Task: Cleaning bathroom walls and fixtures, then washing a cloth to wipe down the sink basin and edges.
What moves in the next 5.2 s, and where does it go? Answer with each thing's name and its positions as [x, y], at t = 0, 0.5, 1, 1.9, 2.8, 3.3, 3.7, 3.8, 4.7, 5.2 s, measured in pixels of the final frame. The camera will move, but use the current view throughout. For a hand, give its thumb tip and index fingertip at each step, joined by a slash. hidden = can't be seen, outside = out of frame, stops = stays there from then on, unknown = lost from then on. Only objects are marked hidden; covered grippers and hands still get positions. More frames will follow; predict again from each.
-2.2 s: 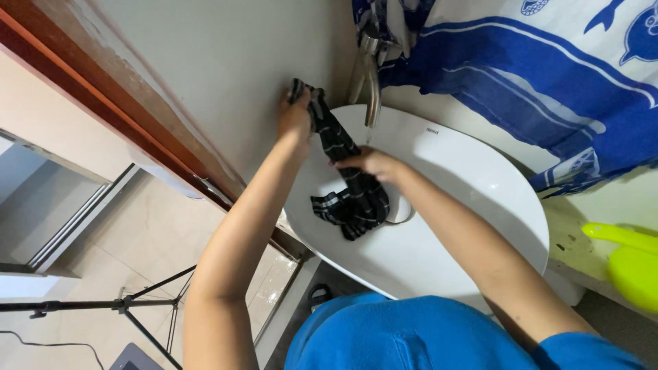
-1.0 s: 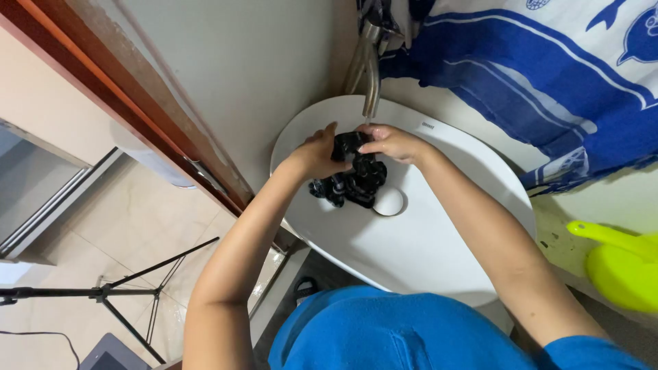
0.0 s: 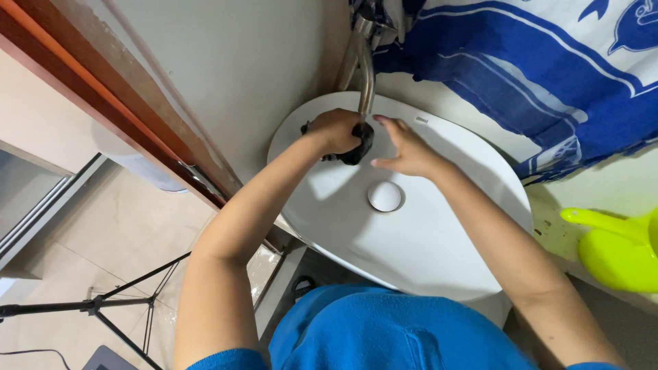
black plaid cloth: [352, 146] [350, 148] [374, 151] [337, 139] [360, 137] [407, 181] [463, 193] [471, 186] [527, 193] [586, 242]
left hand: [357, 138]/[361, 124] [356, 154]/[347, 141] [379, 137]/[382, 141] [341, 130]/[345, 134] [345, 98]/[372, 128] [399, 155]/[437, 180] [475, 187]/[475, 197] [487, 198]/[473, 185] [521, 198]/[544, 211] [565, 215]/[593, 241]
right hand: [376, 163]/[379, 115] [360, 133]/[353, 125] [382, 113]/[372, 119] [376, 83]/[371, 78] [363, 48]/[363, 42] [456, 141]/[395, 119] [497, 138]/[486, 163] [497, 126]/[490, 156] [598, 151]/[532, 124] outside

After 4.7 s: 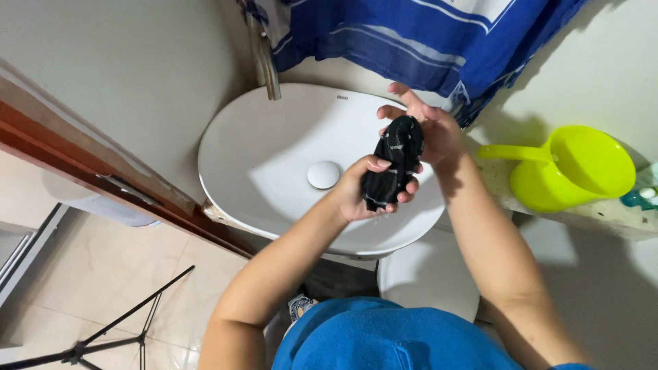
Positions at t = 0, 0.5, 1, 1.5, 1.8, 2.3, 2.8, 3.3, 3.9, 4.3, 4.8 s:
black plaid cloth: [394, 161] [431, 194] [397, 151] [373, 126] [371, 125] [400, 140] [406, 177] [400, 173] [431, 150] [432, 162] [449, 150]
left hand: [388, 168]/[418, 173] [408, 175]/[446, 190] [404, 175]/[389, 149] [393, 138]/[376, 123] [392, 135]/[372, 121] [404, 165]/[382, 134] [380, 188]/[385, 167] [363, 149]/[366, 140] [446, 126]/[438, 114] [397, 110]/[394, 107] [394, 122]/[372, 74]
right hand: [427, 109]/[382, 98] [493, 149]/[474, 159] [411, 90]/[409, 125] [369, 81]/[374, 111] [368, 84]/[371, 112] [422, 92]/[398, 105] [414, 186]/[413, 156] [429, 195]/[428, 161] [433, 155]/[446, 122] [488, 131]/[481, 117] [524, 118]/[523, 85]

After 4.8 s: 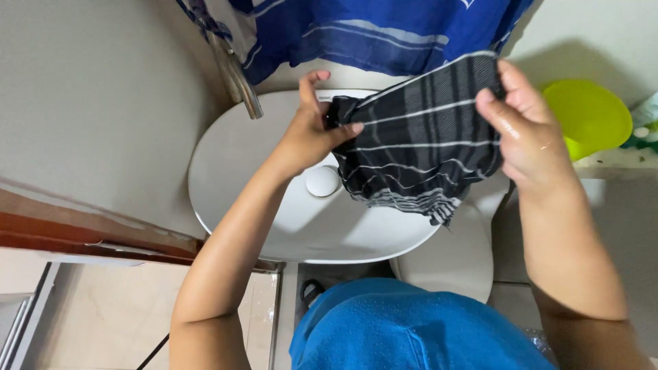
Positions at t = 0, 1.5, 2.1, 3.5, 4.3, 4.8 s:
black plaid cloth: [416, 139] [386, 123] [392, 138] [388, 177] [405, 142] [373, 181]
left hand: [355, 120]/[323, 74] [308, 86]/[319, 90] [284, 107]/[283, 113] [398, 140]/[372, 108] [348, 164]/[340, 154] [313, 173]/[364, 163]
right hand: [484, 93]/[477, 58] [482, 99]/[500, 70] [450, 98]/[446, 70] [425, 114]/[402, 114] [405, 111]/[393, 109] [384, 154]/[390, 112]

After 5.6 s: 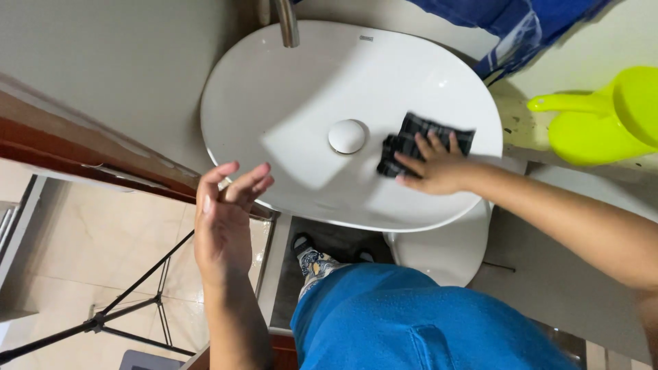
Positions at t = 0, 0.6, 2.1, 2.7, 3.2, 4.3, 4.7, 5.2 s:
black plaid cloth: [422, 146] [275, 78] [430, 130] [358, 85] [320, 189] [315, 81] [329, 195] [357, 75]
left hand: [212, 202]/[236, 166] [172, 247]/[185, 218] [235, 189]/[244, 171] [218, 206]/[220, 185] [230, 193]/[230, 175] [214, 204]/[214, 184] [230, 189]/[232, 169] [253, 180]/[254, 163]
right hand: [401, 181]/[395, 158] [251, 114]/[254, 82] [410, 161]/[406, 138] [338, 119]/[334, 96] [332, 213]/[314, 204] [292, 103]/[292, 91] [332, 209]/[319, 201] [340, 107]/[331, 86]

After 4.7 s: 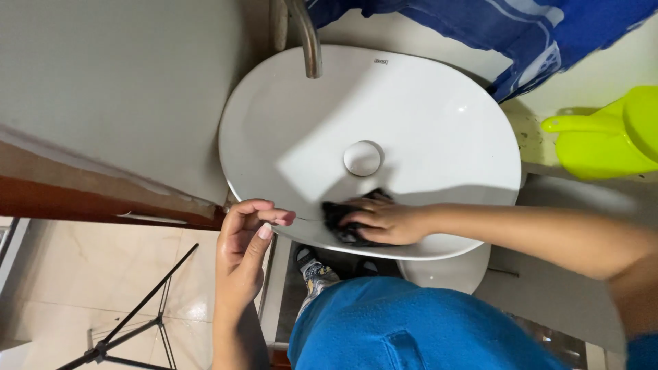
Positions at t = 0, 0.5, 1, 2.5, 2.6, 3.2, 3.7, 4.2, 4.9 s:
black plaid cloth: [356, 217] [378, 90] [356, 78] [470, 105] [473, 137] [314, 190] [287, 141] [349, 191] [289, 179]
left hand: [270, 226]/[269, 203] [292, 215]/[292, 196] [291, 213]/[291, 194] [331, 229]/[328, 206] [323, 231]/[317, 209] [258, 308]/[252, 289] [261, 304]/[253, 288] [244, 307]/[236, 290] [236, 303]/[231, 287]
right hand: [360, 232]/[344, 222] [360, 123]/[351, 101] [347, 114]/[334, 90] [475, 121]/[442, 116] [473, 150]/[450, 135] [316, 224]/[299, 208] [294, 182]/[288, 171] [375, 216]/[341, 206] [307, 198]/[270, 171]

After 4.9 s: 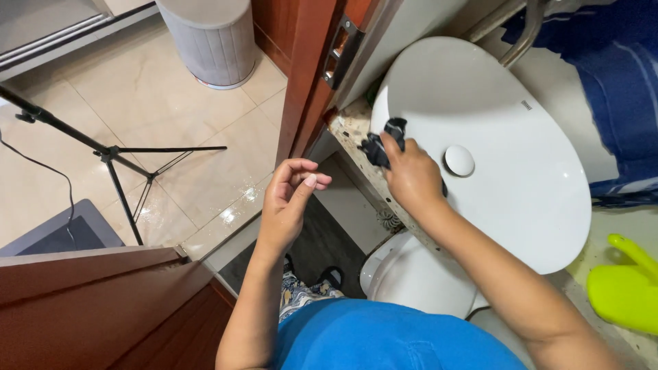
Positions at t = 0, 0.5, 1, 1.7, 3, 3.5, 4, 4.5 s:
black plaid cloth: [391, 147] [405, 131] [382, 122] [409, 57] [406, 81] [383, 114] [484, 108] [464, 232]
left hand: [313, 179]/[316, 167] [318, 182]/[320, 172] [326, 186]/[326, 174] [333, 189]/[330, 173] [437, 186]/[433, 161] [433, 189]/[428, 165] [414, 190]/[417, 167] [422, 176]/[431, 160]
right hand: [387, 171]/[385, 131] [374, 149]/[379, 131] [356, 155]/[361, 130] [387, 59]/[412, 37] [400, 93]/[403, 63] [377, 117]/[382, 93] [458, 125]/[466, 97] [454, 241]/[458, 224]

